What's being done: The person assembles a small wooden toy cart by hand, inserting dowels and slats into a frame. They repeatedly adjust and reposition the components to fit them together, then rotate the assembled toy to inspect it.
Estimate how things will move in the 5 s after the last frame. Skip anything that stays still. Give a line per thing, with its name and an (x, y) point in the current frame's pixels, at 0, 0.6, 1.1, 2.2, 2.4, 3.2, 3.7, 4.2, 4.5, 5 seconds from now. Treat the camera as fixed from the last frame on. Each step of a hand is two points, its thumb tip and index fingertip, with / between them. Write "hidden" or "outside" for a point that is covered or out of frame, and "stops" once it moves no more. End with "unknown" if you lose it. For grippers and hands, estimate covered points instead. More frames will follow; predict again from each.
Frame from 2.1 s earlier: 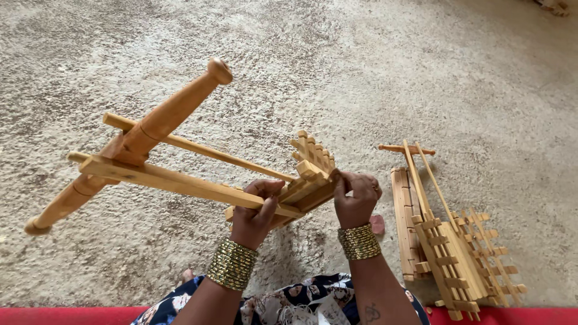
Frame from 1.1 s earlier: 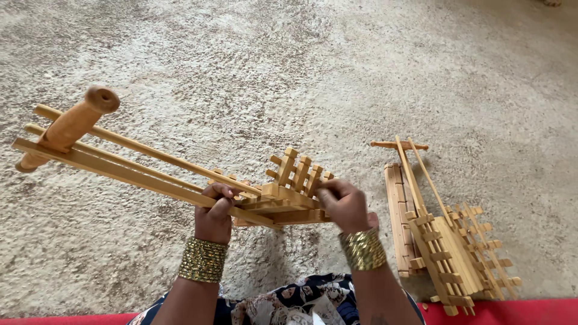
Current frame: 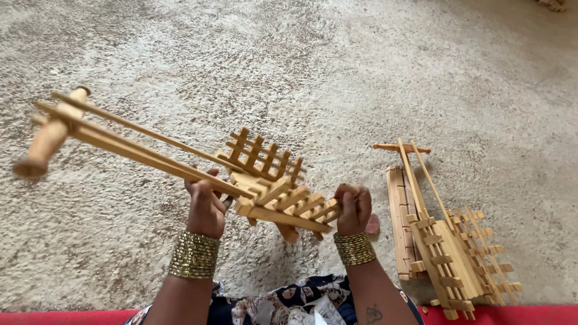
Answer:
wooden toy cart with yoke and slatted sides: (212, 181) (203, 178) (214, 178) (219, 177) (220, 177) (220, 178) (222, 179) (225, 178) (227, 179) (227, 183)
small piece of sandpaper: hidden (298, 204) hidden hidden hidden hidden (285, 195) (304, 189) (315, 185) hidden
left hand: (203, 181)/(194, 169) (215, 201)/(200, 170) (225, 204)/(215, 168) (231, 198)/(223, 166) (233, 200)/(225, 167) (235, 201)/(225, 169) (235, 201)/(226, 169) (238, 202)/(231, 170) (242, 203)/(234, 170) (245, 206)/(235, 175)
right hand: (349, 192)/(348, 195) (304, 207)/(302, 207) (270, 238)/(262, 233) (298, 206)/(294, 201) (278, 211)/(278, 207) (294, 205)/(291, 199) (285, 203)/(290, 196) (288, 200)/(288, 194) (316, 188)/(321, 176) (290, 184)/(286, 173)

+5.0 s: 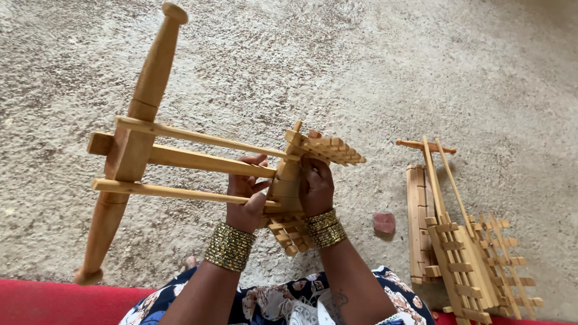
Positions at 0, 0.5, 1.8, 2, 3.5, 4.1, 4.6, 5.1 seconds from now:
wooden toy cart with yoke and slatted sides: (244, 169) (243, 170) (233, 166) (235, 164) (251, 151) (242, 140) (232, 138) (243, 146)
small piece of sandpaper: hidden hidden hidden hidden (220, 168) (196, 167) hidden hidden
left hand: (261, 194)/(252, 161) (260, 195)/(252, 161) (247, 187)/(236, 156) (248, 185)/(237, 154) (245, 161)/(267, 145) (244, 159)/(268, 138) (240, 148)/(262, 135) (253, 150)/(267, 141)
right hand: (306, 174)/(304, 163) (301, 170)/(300, 158) (269, 200)/(268, 199) (310, 189)/(309, 186) (232, 199)/(230, 176) (198, 172)/(199, 157) (209, 159)/(210, 142) (240, 168)/(240, 154)

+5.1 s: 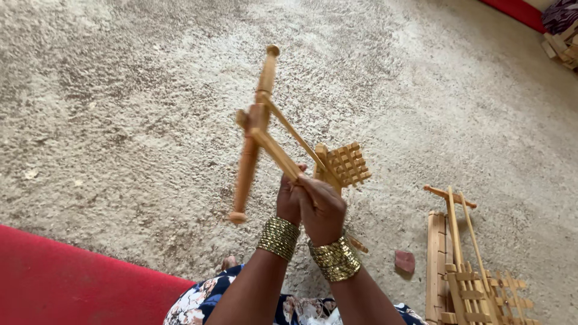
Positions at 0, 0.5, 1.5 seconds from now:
wooden toy cart with yoke and slatted sides: (291, 166) (288, 156) (272, 167)
left hand: (300, 171)/(313, 166) (290, 183)/(299, 175) (295, 182)/(273, 161)
right hand: (297, 185)/(301, 173) (275, 182)/(266, 176) (275, 135)/(273, 130)

